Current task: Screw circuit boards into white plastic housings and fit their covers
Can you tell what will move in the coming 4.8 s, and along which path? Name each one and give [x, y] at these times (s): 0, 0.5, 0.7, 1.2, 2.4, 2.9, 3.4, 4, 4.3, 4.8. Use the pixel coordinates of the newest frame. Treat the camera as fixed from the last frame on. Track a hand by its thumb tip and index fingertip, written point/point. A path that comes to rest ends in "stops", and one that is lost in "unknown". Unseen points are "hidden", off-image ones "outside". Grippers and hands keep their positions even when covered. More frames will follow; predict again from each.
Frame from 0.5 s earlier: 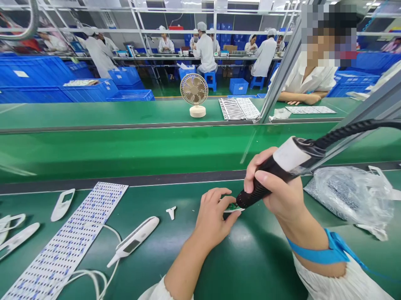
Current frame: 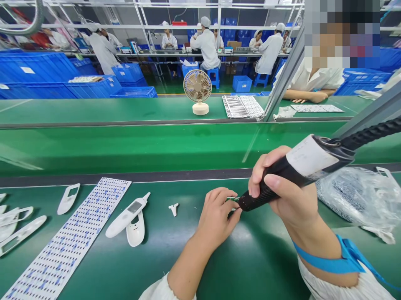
black electric screwdriver: [294, 172] [294, 173] [293, 174] [276, 172] [305, 160] [261, 168] [241, 172] [220, 181] stops
slim white housing with circuit board: [232, 204] [230, 206] [232, 207] [233, 203] [258, 200] [247, 134] [247, 142] stops
wide white thermometer body with circuit board: [128, 215] [128, 215] [128, 215] [128, 215] [128, 215] [128, 215] [93, 243] hidden [154, 246] [164, 238]
left hand: [239, 207]/[239, 209] [239, 207]/[237, 211] [242, 208]/[238, 209] [238, 207]/[237, 200] [235, 204]/[236, 198] [250, 139]/[241, 135] [138, 217]/[132, 207] [175, 201]/[197, 196] [184, 208]/[204, 222] [187, 209]/[206, 219]
right hand: [264, 175]/[269, 166] [263, 179]/[267, 169] [260, 180]/[265, 170] [250, 173]/[255, 168] [290, 155]/[290, 152] unknown

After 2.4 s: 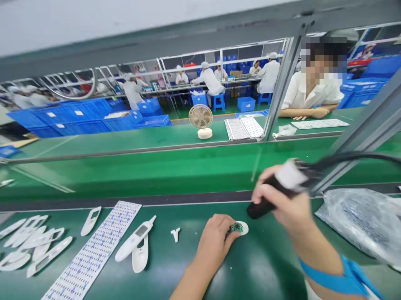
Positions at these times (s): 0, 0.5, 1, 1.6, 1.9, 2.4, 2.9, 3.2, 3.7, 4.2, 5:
black electric screwdriver: [282, 188] [254, 193] [240, 195] [218, 205] stops
slim white housing with circuit board: [235, 228] [241, 159] [218, 179] stops
wide white thermometer body with circuit board: [135, 239] [135, 239] [121, 253] [134, 272] [158, 259] [163, 257] [161, 259] [161, 256] [165, 252] [164, 252] [171, 251]
left hand: [235, 230]/[236, 223] [250, 160]/[242, 156] [144, 241]/[141, 231] [173, 227]/[194, 221] [181, 234]/[199, 248] [185, 235]/[201, 245] [183, 238]/[203, 243] [186, 240]/[203, 243] [190, 243]/[201, 231] [185, 248]/[197, 231] [186, 248]/[202, 244]

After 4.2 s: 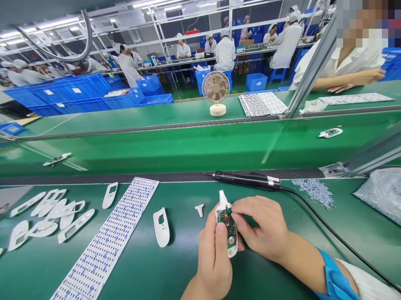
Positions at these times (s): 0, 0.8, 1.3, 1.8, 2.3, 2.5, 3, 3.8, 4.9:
wide white thermometer body with circuit board: [226, 225] [227, 225] [217, 221] [219, 223] [215, 213] [222, 209] [226, 216] [226, 221] [228, 223]
left hand: [224, 220]/[230, 204] [223, 220]/[238, 217] [210, 209]/[223, 201] [211, 212]/[226, 205] [207, 210]/[221, 208] [213, 210]/[221, 200] [201, 208]/[212, 202] [202, 208]/[210, 205] [205, 213]/[222, 208]
right hand: [235, 213]/[233, 214] [235, 213]/[237, 222] [231, 232]/[224, 211] [227, 234]/[224, 214] [224, 231]/[214, 205] [227, 223]/[216, 201] [229, 223]/[216, 209] [225, 230]/[218, 205] [227, 230]/[222, 220]

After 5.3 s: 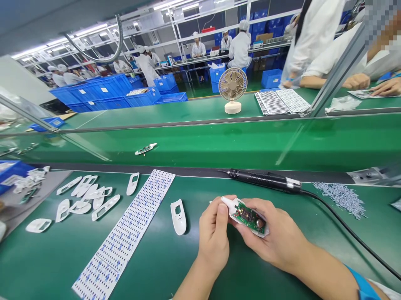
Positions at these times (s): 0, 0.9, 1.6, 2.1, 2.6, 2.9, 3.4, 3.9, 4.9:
black electric screwdriver: [264, 180] [264, 180] [327, 170] outside outside [381, 149] outside outside hidden
wide white thermometer body with circuit board: [246, 217] [228, 204] stops
slim white housing with circuit board: [146, 149] [146, 149] [146, 149] [180, 138] [316, 204] [303, 199] hidden hidden [318, 199]
left hand: [223, 203]/[236, 199] [215, 183]/[213, 180] [218, 144]/[216, 139] [185, 142]/[181, 139] [289, 193]/[283, 195] [283, 196]/[281, 201] [322, 190]/[322, 184] [315, 182]/[319, 187] [316, 185]/[332, 180]
right hand: [243, 223]/[243, 206] [259, 178]/[256, 197] unknown

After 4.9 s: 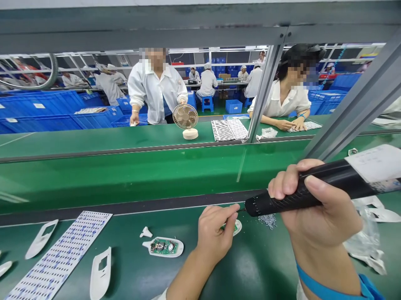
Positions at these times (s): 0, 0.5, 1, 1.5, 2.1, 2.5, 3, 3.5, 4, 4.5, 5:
black electric screwdriver: [326, 185] [324, 182] [257, 189] [250, 189] [247, 189] [247, 188] [321, 180] [317, 180] [343, 179] [349, 181] [344, 181]
slim white housing with circuit board: [233, 227] [233, 227] [221, 224] [223, 226] [219, 226] [218, 223] [232, 209] [241, 171] [256, 169] [285, 164] [285, 164]
left hand: [233, 214]/[241, 208] [234, 217]/[239, 205] [224, 229]/[222, 225] [228, 229]/[226, 226] [228, 229]/[228, 228] [228, 229]/[227, 229] [229, 211]/[228, 209] [238, 179]/[235, 171] [235, 177]/[236, 182] [264, 209]/[259, 194] [266, 210]/[265, 211]
right hand: [310, 179]/[302, 170] [300, 175]/[297, 169] [233, 189]/[235, 184] [226, 192]/[229, 187] [225, 193]/[229, 195] [225, 193]/[229, 197] [308, 169]/[308, 168] [311, 169]/[314, 169] [327, 166]/[326, 167] [334, 168]/[337, 169] [335, 168]/[338, 170]

